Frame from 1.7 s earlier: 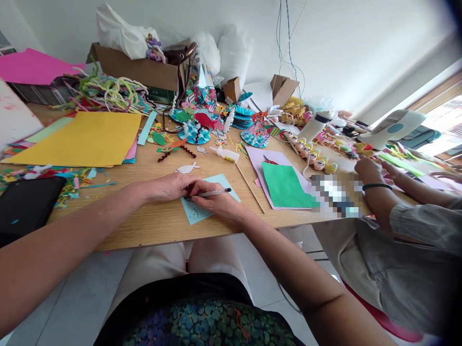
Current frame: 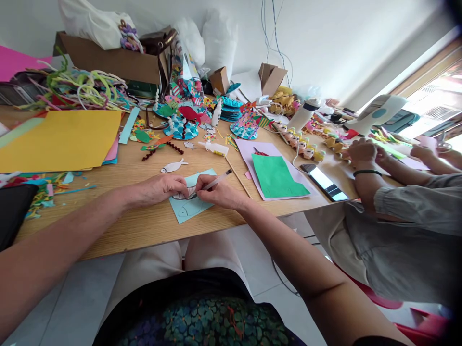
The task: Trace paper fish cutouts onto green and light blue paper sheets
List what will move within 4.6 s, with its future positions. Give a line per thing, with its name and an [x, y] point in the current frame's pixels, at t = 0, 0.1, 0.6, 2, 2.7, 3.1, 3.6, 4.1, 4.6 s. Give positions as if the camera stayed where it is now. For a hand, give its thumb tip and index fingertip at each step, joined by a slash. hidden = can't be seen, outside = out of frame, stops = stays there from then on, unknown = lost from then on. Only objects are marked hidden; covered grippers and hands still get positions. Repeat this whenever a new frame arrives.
pen with black tip and end: [213, 184] [213, 184] [213, 183] [213, 184] [217, 176] [221, 178] [217, 180] [216, 179] [220, 178]
left hand: [184, 192]/[188, 202] [184, 192]/[188, 202] [183, 191]/[188, 201] [181, 191]/[187, 200] [184, 191]/[185, 201] [187, 192]/[186, 201] [187, 192]/[192, 197] [190, 192]/[194, 194] [189, 192]/[196, 193]
right hand: [200, 195]/[199, 196] [200, 194]/[199, 195] [200, 194]/[199, 195] [200, 194]/[199, 194] [205, 186]/[204, 186] [207, 189]/[206, 188] [204, 189]/[203, 189] [204, 188]/[204, 187] [207, 188]/[206, 187]

